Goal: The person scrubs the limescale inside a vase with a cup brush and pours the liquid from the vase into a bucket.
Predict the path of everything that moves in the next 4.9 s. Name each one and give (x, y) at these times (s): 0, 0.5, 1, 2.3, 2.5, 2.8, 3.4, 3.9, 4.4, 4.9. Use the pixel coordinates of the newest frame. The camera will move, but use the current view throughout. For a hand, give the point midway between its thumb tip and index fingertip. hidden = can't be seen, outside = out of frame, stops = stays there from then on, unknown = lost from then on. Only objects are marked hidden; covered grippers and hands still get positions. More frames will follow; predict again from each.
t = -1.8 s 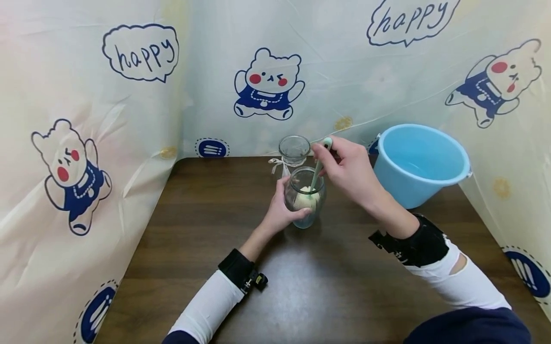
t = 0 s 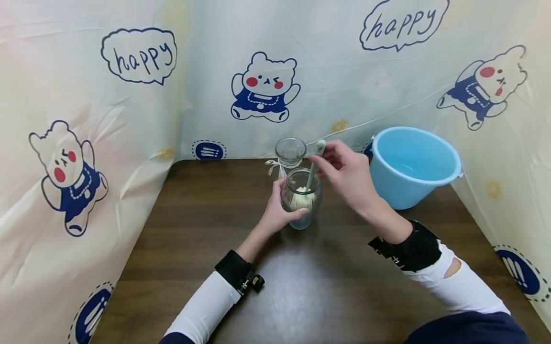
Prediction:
cup brush with green handle and pale yellow sponge: hidden (344, 154) (376, 194) (389, 265) (394, 268) (395, 272) (402, 278) (431, 300) stops
left hand: (290, 194) (289, 194) (289, 194) (289, 195) (289, 196) (289, 196) (288, 196) (287, 196) (284, 196) (254, 191)
right hand: (306, 156) (360, 118) (371, 151) (357, 227) (359, 230) (361, 232) (362, 228) (351, 214) (342, 215) (322, 197)

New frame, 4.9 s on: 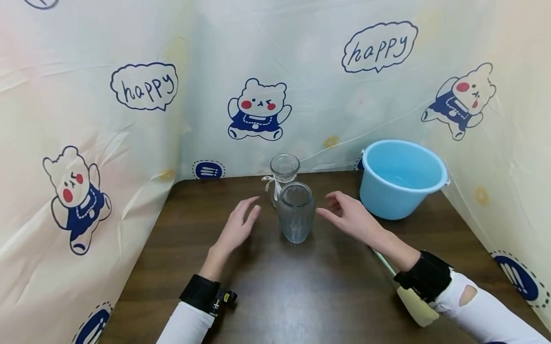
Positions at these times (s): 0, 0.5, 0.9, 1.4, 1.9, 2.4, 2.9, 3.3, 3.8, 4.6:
tall ribbed glass vase: (296, 212) (296, 212) (295, 211) (295, 210) (327, 204) (416, 205) (493, 177) (478, 153) (451, 146) (452, 144)
left hand: (251, 203) (243, 212) (244, 213) (247, 215) (251, 215) stops
right hand: (314, 206) (296, 199) (288, 202) (288, 203) (321, 193) (416, 186) (499, 153) (471, 137) (416, 147) (409, 158)

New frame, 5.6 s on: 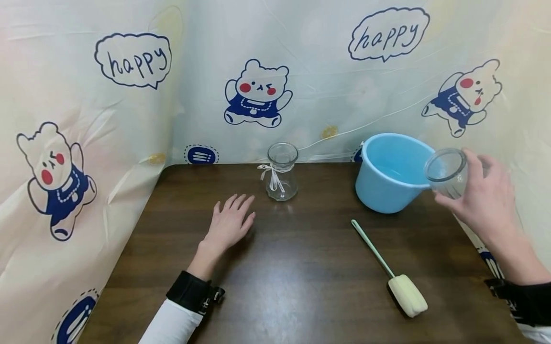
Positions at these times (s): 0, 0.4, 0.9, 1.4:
tall ribbed glass vase: (461, 179) (429, 190) (389, 203) hidden
right hand: (444, 174) (424, 189) (384, 194) unknown

